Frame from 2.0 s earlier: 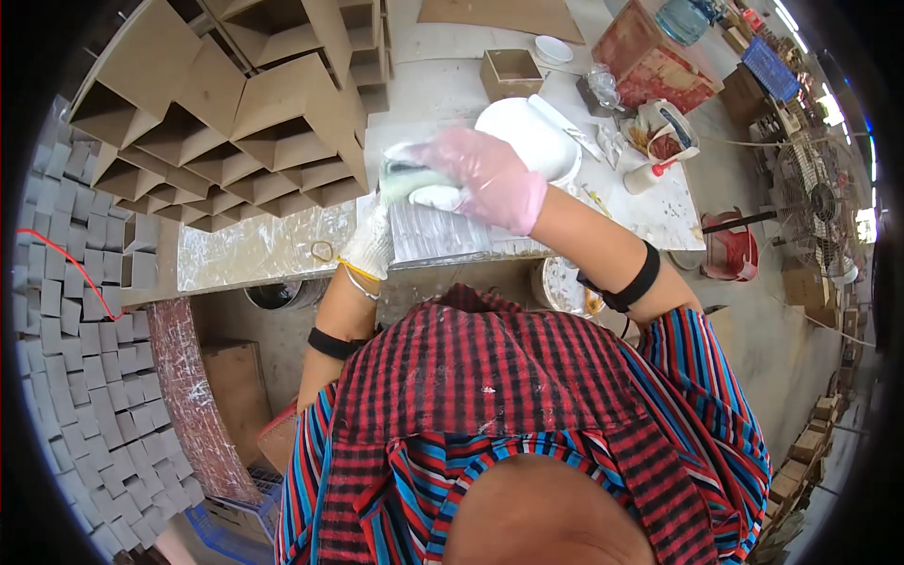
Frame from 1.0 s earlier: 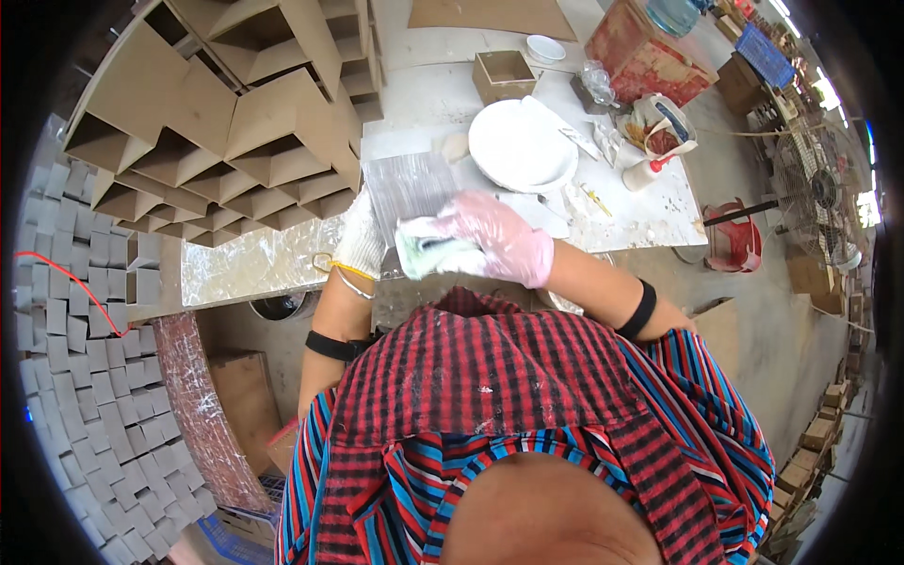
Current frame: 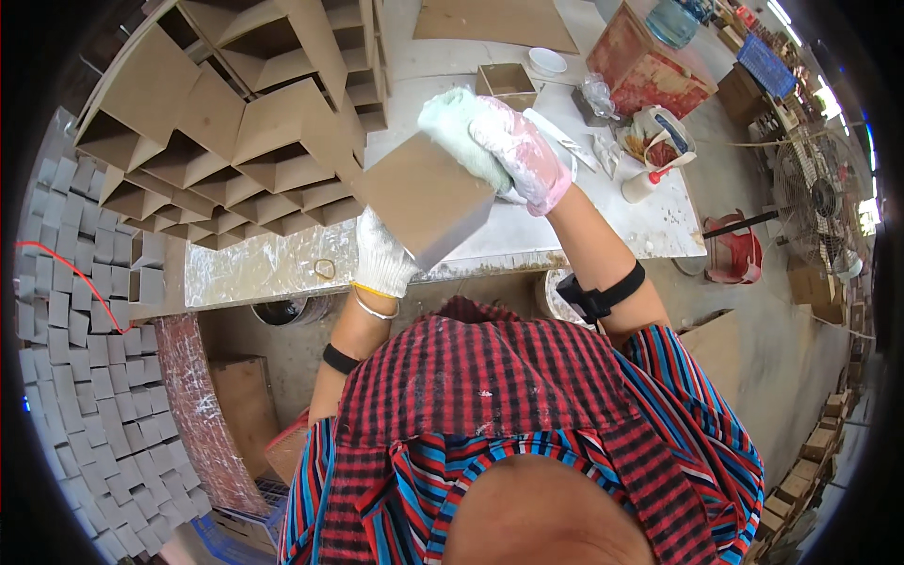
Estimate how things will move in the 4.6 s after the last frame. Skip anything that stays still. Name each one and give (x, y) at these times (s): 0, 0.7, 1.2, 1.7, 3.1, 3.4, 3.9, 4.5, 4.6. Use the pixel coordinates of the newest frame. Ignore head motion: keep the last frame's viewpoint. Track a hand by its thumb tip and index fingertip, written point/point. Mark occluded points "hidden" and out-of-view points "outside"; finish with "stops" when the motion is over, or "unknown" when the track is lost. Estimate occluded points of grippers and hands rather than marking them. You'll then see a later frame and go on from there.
open square fiberboard box: (424, 198) (406, 175) (400, 166) (421, 191) (390, 215) (416, 232) (382, 228) (396, 225) (399, 221)
folded pale green cloth: (455, 130) (481, 162) (435, 220) (458, 149) (395, 262) (388, 168) (413, 226) (414, 281) (456, 249)
left hand: (394, 195)/(421, 178) (373, 166)/(400, 148) (363, 168)/(392, 148) (378, 173)/(401, 160) (382, 237)/(396, 209) (371, 212)/(392, 202) (385, 209)/(403, 197) (371, 218)/(399, 206) (364, 203)/(391, 191)
right hand: (470, 126)/(458, 119) (473, 183)/(463, 147) (454, 224)/(443, 186) (459, 160)/(458, 124) (399, 242)/(364, 224) (395, 192)/(375, 151) (430, 240)/(401, 210) (432, 284)/(398, 260) (461, 265)/(431, 244)

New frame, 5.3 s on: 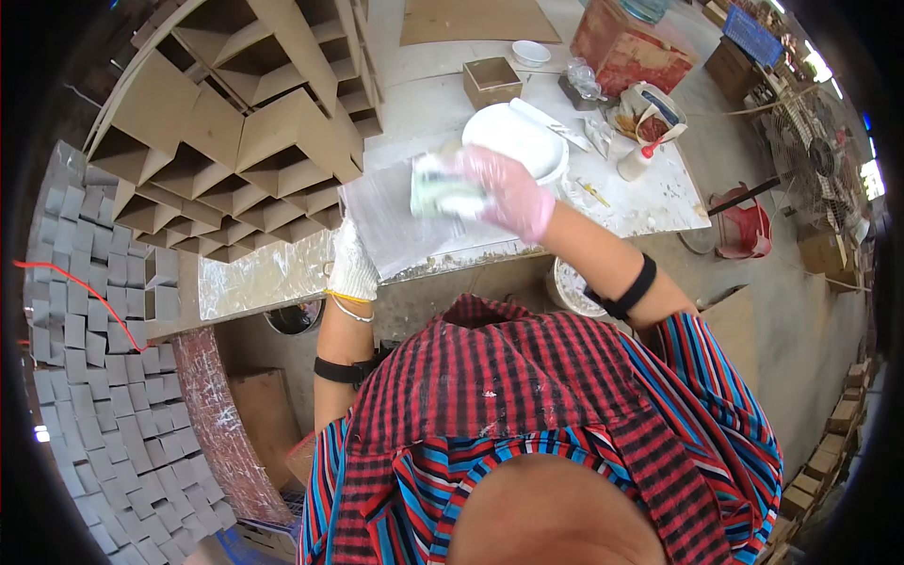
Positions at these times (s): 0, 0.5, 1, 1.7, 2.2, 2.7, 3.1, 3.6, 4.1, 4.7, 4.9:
open square fiberboard box: (395, 215) (401, 230) (383, 225) (397, 229) (411, 213) (407, 215) (386, 174) (377, 183) (395, 216) (395, 233) (398, 219)
folded pale green cloth: (442, 189) (417, 125) (430, 192) (378, 257) (426, 127) (424, 158) (393, 238) (448, 158) (512, 140) (509, 152) (527, 141)
left hand: (361, 197)/(389, 183) (345, 212)/(376, 196) (332, 209)/(368, 187) (393, 227)/(395, 208) (376, 215)/(388, 193) (358, 201)/(383, 182) (350, 184)/(373, 163) (344, 182)/(366, 161) (353, 213)/(378, 196) (361, 236)/(379, 219) (360, 223)/(379, 206)
right hand: (443, 209)/(425, 172) (417, 162)/(408, 131) (448, 238)/(418, 196) (393, 246)/(354, 220) (427, 108)/(414, 114) (433, 169)/(419, 137) (414, 232)/(389, 197) (442, 189)/(431, 150) (509, 146)/(515, 132) (509, 155)/(516, 143) (519, 139)/(524, 132)

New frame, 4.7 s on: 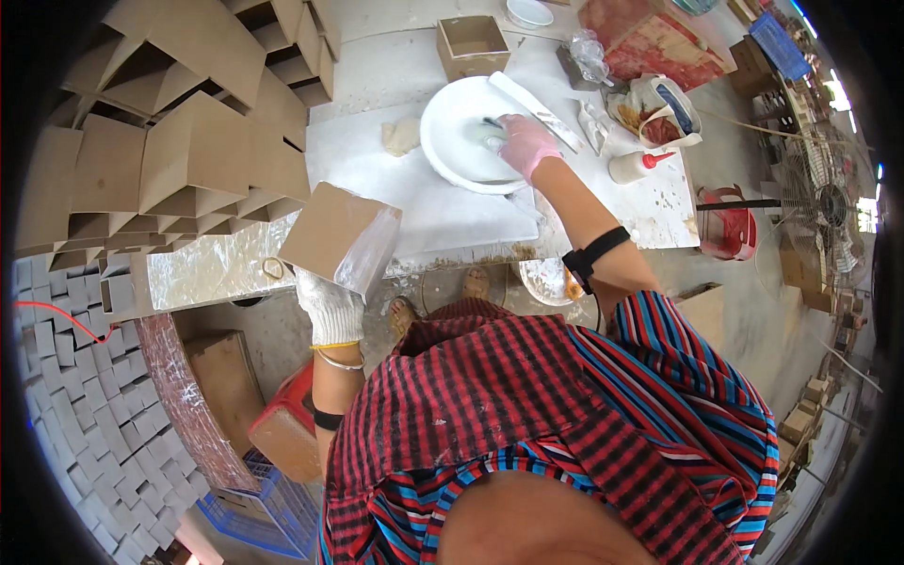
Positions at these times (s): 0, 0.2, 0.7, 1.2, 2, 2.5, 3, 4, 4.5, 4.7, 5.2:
open square fiberboard box: (340, 240) (343, 226) (343, 193) (328, 209) (359, 222) (368, 237) (372, 245) (334, 226) (382, 237) (336, 235) (354, 219)
folded pale green cloth: (490, 134) (513, 127) (401, 218) (392, 170) (317, 179) (303, 226) (303, 228) (385, 301) (314, 156) (337, 311) (346, 303)
left hand: (300, 247)/(322, 221) (298, 234)/(322, 208) (301, 199)/(325, 175) (285, 215)/(311, 184) (293, 213)/(322, 193) (307, 214)/(342, 202) (316, 221)/(342, 204) (284, 206)/(319, 189) (325, 214)/(343, 197) (336, 259)/(348, 222) (326, 231)/(345, 214)
right hand: (489, 140)/(500, 123) (504, 125)/(512, 114) (417, 227)/(409, 187) (393, 197)/(389, 154) (330, 217)/(297, 177) (324, 269)/(284, 234) (304, 252)/(275, 207) (397, 307)/(357, 275) (314, 204)/(281, 165) (346, 301)/(303, 275) (359, 300)/(315, 275)

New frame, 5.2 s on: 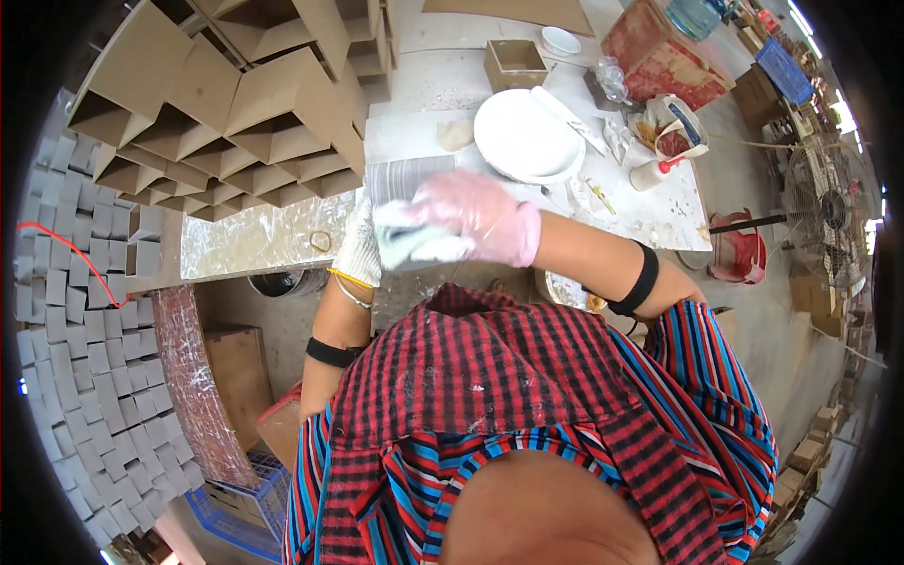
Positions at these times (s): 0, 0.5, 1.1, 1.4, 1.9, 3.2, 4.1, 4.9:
open square fiberboard box: (414, 186) (428, 190) (417, 183) (409, 189) (399, 184) (414, 184) (414, 185) (420, 207)
folded pale green cloth: (412, 237) (463, 110) (447, 125) (435, 192) (440, 224) (416, 230) (418, 237) (398, 180)
left hand: (389, 192)/(405, 185) (387, 189)/(397, 171) (378, 160)/(404, 144) (362, 158)/(399, 145) (353, 163)/(391, 150) (384, 172)/(418, 164) (378, 167)/(405, 163) (383, 173)/(405, 167)
right hand: (423, 239)/(390, 206) (468, 95)/(455, 93) (451, 143)/(445, 107) (447, 210)/(418, 174) (451, 233)/(417, 202) (424, 247)/(390, 216) (419, 259)/(388, 229) (412, 211)/(380, 176)

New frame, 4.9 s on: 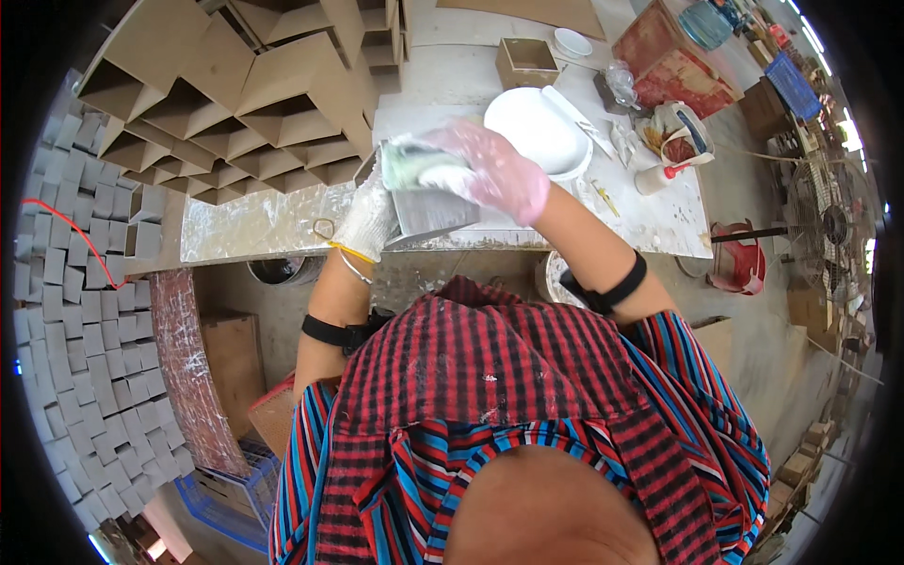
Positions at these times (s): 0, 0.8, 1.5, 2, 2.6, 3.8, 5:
open square fiberboard box: (431, 198) (433, 191) (437, 198) (409, 184) (412, 194) (417, 190) (442, 181)
folded pale green cloth: (417, 165) (460, 104) (416, 116) (421, 215) (426, 162) (472, 116) (510, 150)
left hand: (397, 161)/(418, 157) (385, 160)/(415, 159) (388, 173)/(411, 169) (375, 157)/(413, 157) (363, 149)/(409, 142) (367, 150)/(405, 146) (381, 161)/(413, 154)
right hand: (429, 197)/(400, 160) (467, 123)/(460, 95) (424, 125)/(416, 89) (437, 210)/(411, 186) (440, 196)/(413, 167) (480, 132)/(472, 102) (540, 133)/(499, 116)

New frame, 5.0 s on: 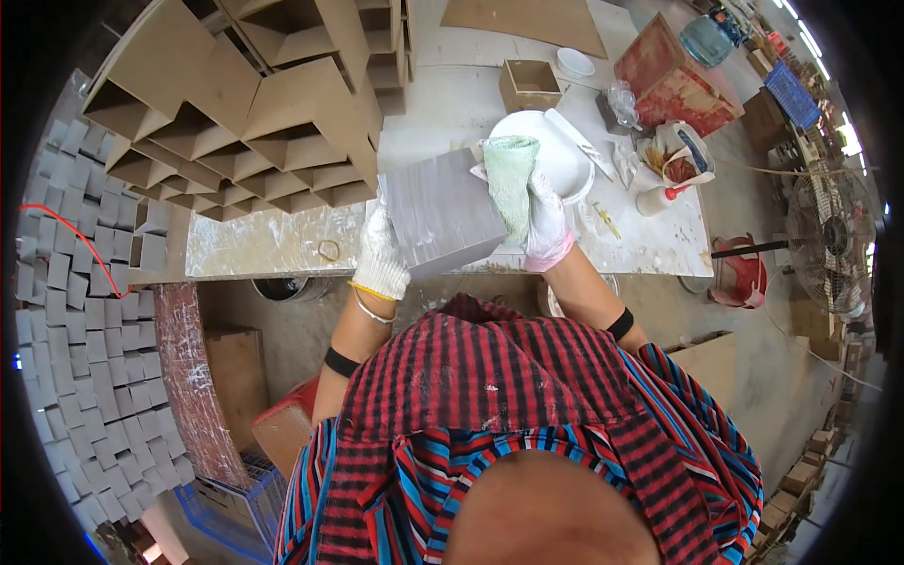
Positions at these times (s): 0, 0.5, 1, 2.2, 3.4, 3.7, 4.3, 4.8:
open square fiberboard box: (444, 212) (444, 200) (440, 215) (434, 207) (450, 245) (442, 221) (448, 229) (450, 241)
folded pale green cloth: (510, 181) (440, 264) (424, 246) (430, 255) (385, 153) (467, 128) (438, 139) (407, 155)
left hand: (384, 191)/(415, 183) (391, 183)/(436, 183) (436, 244)/(438, 217) (396, 199)/(434, 193) (403, 213)/(428, 212) (428, 233)/(431, 209) (404, 208)/(423, 200) (408, 221)/(432, 216)
right hand: (540, 164)/(499, 146) (465, 278)/(428, 236) (434, 244)/(403, 221) (433, 253)/(407, 217) (385, 170)/(377, 141) (478, 104)/(448, 113) (435, 164)/(430, 125) (412, 169)/(396, 136)

